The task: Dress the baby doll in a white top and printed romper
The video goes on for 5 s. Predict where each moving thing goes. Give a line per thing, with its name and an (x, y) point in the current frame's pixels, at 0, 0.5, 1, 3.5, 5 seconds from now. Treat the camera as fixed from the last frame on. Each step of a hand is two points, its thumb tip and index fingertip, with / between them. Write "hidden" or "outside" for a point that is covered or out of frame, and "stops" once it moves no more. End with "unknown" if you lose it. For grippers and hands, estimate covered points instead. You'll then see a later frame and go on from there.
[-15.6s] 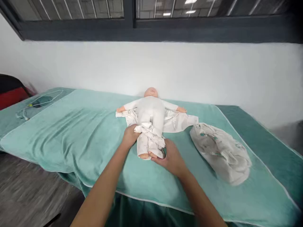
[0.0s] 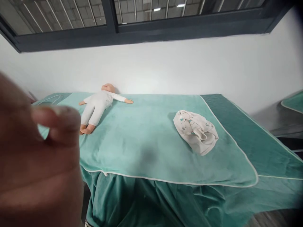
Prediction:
white top with teal print: (195, 131) (195, 131) (195, 131) (176, 123) (158, 122)
teal-printed romper pants: (199, 134) (199, 134) (199, 134) (217, 144) (222, 148)

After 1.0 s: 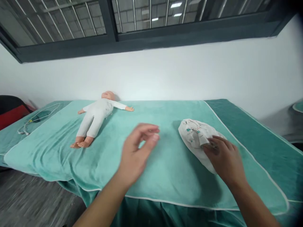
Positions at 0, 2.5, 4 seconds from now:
white top with teal print: (198, 139) (182, 134) (162, 136)
teal-printed romper pants: (205, 145) (229, 158) (236, 162)
left hand: (161, 138)/(162, 134) (167, 115)/(163, 112) (131, 130)/(130, 125)
right hand: (206, 144)/(207, 139) (222, 147)/(218, 137) (195, 119)/(190, 116)

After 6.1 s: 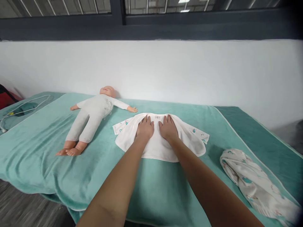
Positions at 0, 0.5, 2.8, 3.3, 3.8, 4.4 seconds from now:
baby doll: (97, 107) (97, 107) (139, 111) (166, 132) (166, 127) (169, 128)
white top with teal print: (159, 138) (160, 138) (164, 142) (164, 142) (156, 141) (151, 142)
left hand: (153, 121)/(149, 116) (155, 129)/(150, 122) (130, 110)/(132, 110) (155, 132)/(155, 133) (146, 128)/(147, 127) (128, 121)/(128, 122)
right hand: (160, 121)/(166, 116) (157, 128)/(159, 121) (141, 86)/(145, 87) (165, 110)/(167, 101) (135, 121)/(137, 118) (135, 121)/(141, 120)

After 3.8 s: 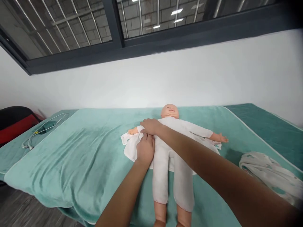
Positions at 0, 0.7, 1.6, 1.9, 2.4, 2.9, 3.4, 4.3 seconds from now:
baby doll: (172, 134) (175, 135) (174, 141) (174, 141) (166, 134) (164, 139) stops
white top with teal print: (163, 149) (159, 151) (154, 148) (154, 147) (170, 147) (171, 147) (171, 149) (162, 146)
left hand: (152, 136)/(154, 135) (134, 130)/(135, 132) (135, 129)/(135, 129) (139, 130)/(139, 130) (143, 122)/(144, 123) (160, 115)/(161, 117) (154, 124)/(156, 127) (148, 138)/(151, 131)
right hand: (141, 130)/(143, 127) (141, 130)/(146, 128) (167, 118)/(165, 115) (192, 129)/(192, 131) (179, 132)/(178, 126) (177, 135)/(177, 129) stops

